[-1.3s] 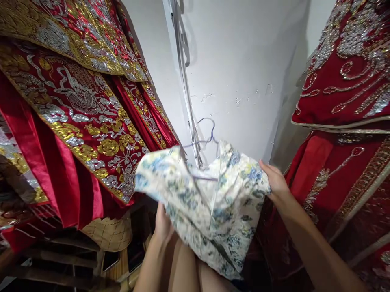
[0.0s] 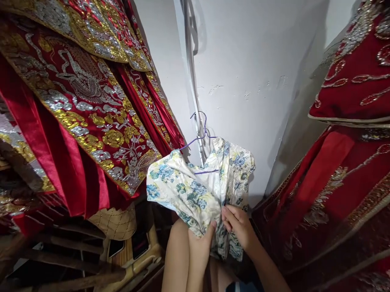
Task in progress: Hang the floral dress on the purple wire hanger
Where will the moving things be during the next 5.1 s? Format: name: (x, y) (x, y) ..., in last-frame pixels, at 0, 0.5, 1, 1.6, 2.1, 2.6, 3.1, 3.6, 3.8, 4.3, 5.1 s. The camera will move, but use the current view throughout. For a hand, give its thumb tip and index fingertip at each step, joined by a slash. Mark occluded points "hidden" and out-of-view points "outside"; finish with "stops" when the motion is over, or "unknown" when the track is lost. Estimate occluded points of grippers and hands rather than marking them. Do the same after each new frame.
white and blue floral dress: (204, 199) (212, 188) (211, 187) (218, 186) (204, 177) (225, 212) (218, 232) (222, 210) (224, 215) (199, 210) (205, 202)
left hand: (211, 220)/(201, 212) (217, 214)/(219, 212) (220, 220)/(223, 225) (212, 157)/(216, 158) (149, 169)/(150, 169) (188, 194)/(191, 198) (199, 203)/(206, 204) (212, 231)/(215, 236) (189, 221)/(184, 234) (156, 201)/(159, 210) (161, 175)/(165, 174)
right hand: (221, 207)/(224, 223) (214, 210)/(215, 223) (211, 150)/(212, 159) (213, 154)/(213, 165) (210, 191)/(211, 202) (236, 199)/(244, 214) (216, 211)/(205, 212) (220, 174)/(219, 173) (221, 181)/(220, 179) (220, 170)/(217, 165) (230, 165)/(240, 169)

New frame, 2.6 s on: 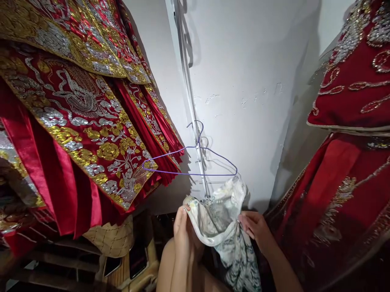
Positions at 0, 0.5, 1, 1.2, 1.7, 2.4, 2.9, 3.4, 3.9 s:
white and blue floral dress: (225, 227) (218, 254) (221, 227) (224, 232) (197, 226) (204, 217) (210, 211) (223, 205) (214, 207)
purple wire hanger: (195, 159) (195, 159) (195, 159) (195, 159) (195, 159) (195, 159) (209, 161) (203, 154) (207, 156)
left hand: (186, 208)/(189, 212) (196, 219)/(204, 219) (212, 251)/(215, 256) (187, 239)/(182, 253) (151, 217)/(155, 227) (158, 187)/(162, 186) (181, 163)/(183, 163) (165, 170)/(164, 178) (162, 182)/(159, 176)
right hand: (237, 212)/(247, 230) (215, 228)/(204, 228) (218, 187)/(218, 186) (219, 194)/(219, 191) (220, 181)/(216, 175) (229, 175)/(240, 180) (235, 173)/(236, 163) unknown

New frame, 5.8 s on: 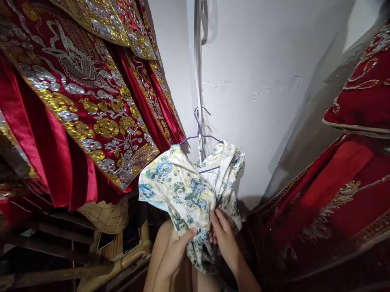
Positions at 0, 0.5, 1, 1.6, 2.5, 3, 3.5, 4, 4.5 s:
white and blue floral dress: (194, 197) (193, 199) (209, 193) (203, 185) (199, 177) (223, 189) (215, 248) (213, 217) (200, 199)
left hand: (194, 229)/(191, 216) (179, 222)/(168, 217) (206, 226)/(208, 234) (203, 208)/(205, 204) (144, 163)/(144, 163) (193, 204)/(193, 209) (207, 218)/(211, 223) (191, 232)/(187, 239) (169, 189)/(171, 186)
right hand: (210, 213)/(206, 217) (214, 216)/(214, 234) (205, 198)/(202, 211) (204, 154)/(200, 163) (201, 193)/(200, 205) (224, 210)/(224, 222) (215, 210)/(199, 218) (222, 176)/(216, 168) (223, 166)/(227, 169)

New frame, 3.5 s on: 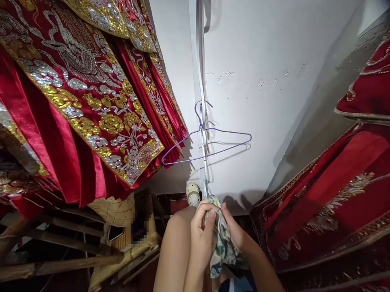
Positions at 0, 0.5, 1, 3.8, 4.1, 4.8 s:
white and blue floral dress: (222, 239) (220, 210) (206, 192) (184, 232) (211, 203) (206, 187)
purple wire hanger: (205, 143) (205, 143) (205, 143) (168, 213) (212, 147) (208, 141)
left hand: (214, 210)/(218, 215) (197, 224)/(194, 231) (175, 183)/(176, 181) (184, 171)/(188, 177) (173, 175)/(190, 178) (199, 208)/(194, 198)
right hand: (222, 204)/(205, 211) (228, 170)/(221, 162) (228, 160)/(233, 163) (228, 176)/(226, 186) (278, 149)/(275, 151) (255, 196)/(257, 192)

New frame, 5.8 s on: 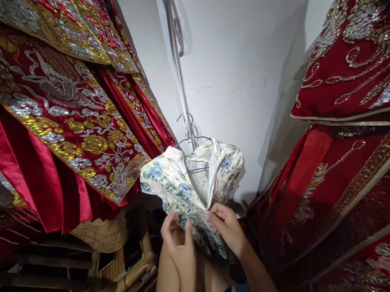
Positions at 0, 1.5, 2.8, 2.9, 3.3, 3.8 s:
white and blue floral dress: (194, 188) (189, 182) (218, 226) (218, 226) (222, 225) (195, 206)
left hand: (188, 220)/(177, 214) (135, 164)/(139, 164) (194, 214)/(194, 203) (194, 207)/(198, 198) (195, 241)/(192, 237) (153, 210)/(154, 203)
right hand: (205, 208)/(212, 218) (200, 185)/(206, 191) (219, 194)/(215, 198) unknown

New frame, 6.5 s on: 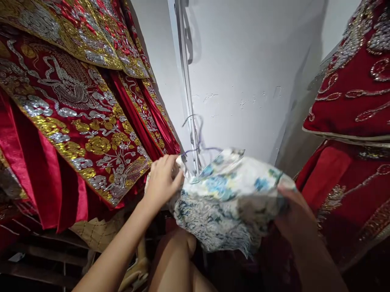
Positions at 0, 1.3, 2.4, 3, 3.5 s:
white and blue floral dress: (222, 199) hidden (188, 208) (191, 209) (190, 200)

